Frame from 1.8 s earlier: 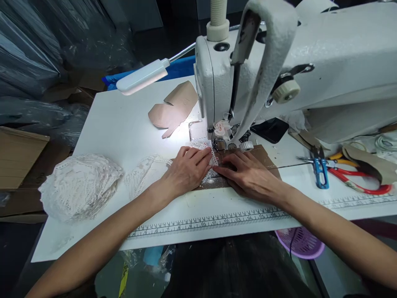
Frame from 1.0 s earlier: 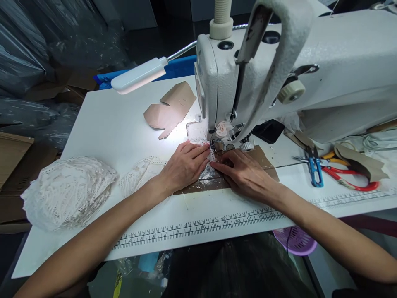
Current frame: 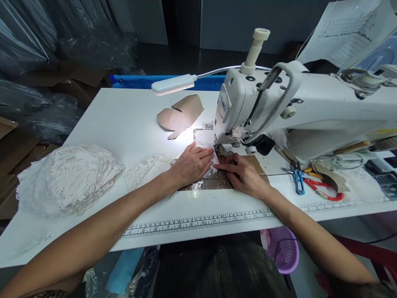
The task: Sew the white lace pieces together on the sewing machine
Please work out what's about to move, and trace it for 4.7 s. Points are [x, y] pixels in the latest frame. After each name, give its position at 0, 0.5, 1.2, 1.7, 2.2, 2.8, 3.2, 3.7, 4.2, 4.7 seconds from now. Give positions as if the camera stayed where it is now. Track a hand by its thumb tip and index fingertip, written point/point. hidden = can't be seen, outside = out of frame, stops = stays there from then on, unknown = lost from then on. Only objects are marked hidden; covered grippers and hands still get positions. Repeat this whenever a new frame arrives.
white lace piece: [207, 155] [207, 153] [207, 152] [208, 150] [207, 149] [208, 144] stops
left hand: [213, 164]/[216, 159] [212, 163]/[217, 159] [212, 163]/[214, 159] [213, 163]/[216, 159] [213, 163]/[216, 159] [212, 158]/[214, 152] [213, 155]/[212, 152] [209, 159]/[212, 160] [214, 162]/[211, 162] [214, 160]/[215, 160]
right hand: [228, 173]/[214, 169] [228, 173]/[214, 168] [228, 171]/[214, 168] [227, 172]/[215, 167] [228, 171]/[215, 167] [226, 169]/[215, 160] [230, 166]/[220, 156] [237, 161]/[232, 162] [232, 165]/[224, 161] [228, 163]/[219, 155]

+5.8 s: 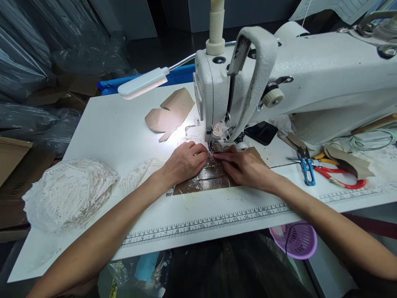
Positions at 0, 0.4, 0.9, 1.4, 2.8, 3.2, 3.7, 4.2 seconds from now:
left hand: [207, 158]/[208, 159] [206, 161]/[208, 160] [204, 163]/[215, 164] [211, 157]/[204, 151] [206, 156]/[205, 147] stops
right hand: [225, 162]/[213, 159] [228, 161]/[214, 155] [288, 162]/[282, 158] [289, 161]/[277, 165] [212, 158]/[211, 156] [213, 158]/[211, 155] [211, 155]/[213, 157] [213, 162]/[216, 169]

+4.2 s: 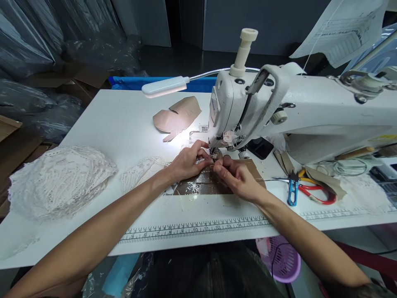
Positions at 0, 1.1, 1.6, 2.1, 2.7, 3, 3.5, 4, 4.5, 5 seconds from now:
left hand: [211, 162]/[209, 152] [212, 164]/[210, 154] [210, 163]/[209, 154] [210, 165]/[211, 155] [208, 162]/[210, 164] [209, 161]/[209, 162] [208, 161]/[209, 163] [213, 166]/[214, 162] [209, 163]/[211, 164] [210, 163]/[211, 165]
right hand: [217, 165]/[218, 174] [221, 163]/[218, 160] [221, 167]/[221, 167] [214, 162]/[216, 163] [220, 163]/[220, 167] [220, 165]/[219, 164] [210, 164]/[210, 161] [215, 159]/[215, 161] [214, 161]/[218, 164] [215, 164]/[215, 165]

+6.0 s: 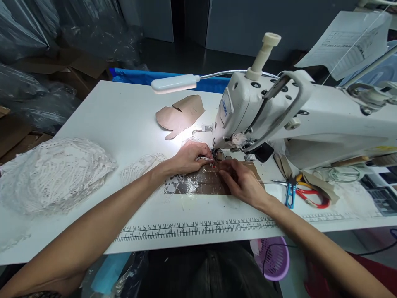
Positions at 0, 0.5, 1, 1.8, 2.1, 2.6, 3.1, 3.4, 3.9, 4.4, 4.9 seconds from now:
left hand: [212, 162]/[212, 166] [213, 163]/[213, 166] [209, 160]/[211, 164] [213, 160]/[212, 164] [211, 160]/[211, 164] [212, 161]/[212, 164] [200, 162]/[210, 165] [211, 160]/[213, 164] [211, 168]/[208, 172] [209, 163]/[209, 166] [211, 162]/[211, 164]
right hand: [222, 173]/[220, 168] [219, 162]/[220, 164] [219, 164]/[217, 165] [226, 173]/[225, 168] [216, 164]/[218, 165] [220, 166]/[215, 166] [210, 166]/[204, 164] [227, 186]/[223, 183] [232, 174]/[232, 176] [216, 168]/[212, 160] [215, 166]/[213, 164]

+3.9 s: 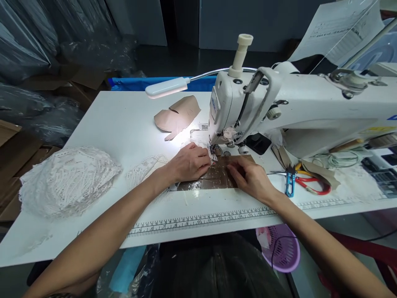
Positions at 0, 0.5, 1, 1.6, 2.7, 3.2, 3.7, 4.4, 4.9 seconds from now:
left hand: [210, 164]/[207, 168] [207, 159]/[208, 162] [209, 158]/[210, 160] [209, 158]/[210, 159] [207, 161]/[207, 161] [213, 155]/[210, 156] [211, 157]/[211, 159] [209, 162]/[213, 161] [210, 164]/[213, 164]
right hand: [230, 168]/[231, 170] [214, 163]/[211, 156] [214, 162]/[212, 160] [214, 159]/[213, 158] [218, 162]/[213, 158] [219, 157]/[216, 156] [227, 159]/[222, 160] [225, 164]/[214, 159] [225, 164]/[214, 158]

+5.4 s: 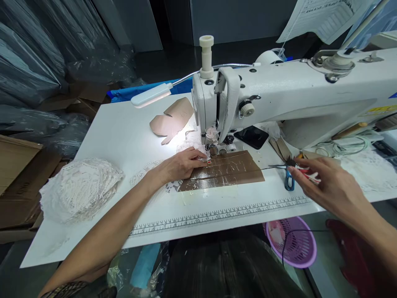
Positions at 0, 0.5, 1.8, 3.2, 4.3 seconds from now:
blue thread snips: [290, 175] [297, 173] hidden [256, 161] [256, 161]
left hand: [197, 162]/[208, 168] [209, 158]/[203, 151] [205, 153]/[201, 142] [204, 159]/[202, 163] [204, 164]/[207, 164]
right hand: [289, 172]/[290, 164] [291, 181]/[290, 179] [210, 151]/[213, 156] [219, 160]/[211, 157] [225, 157]/[214, 153]

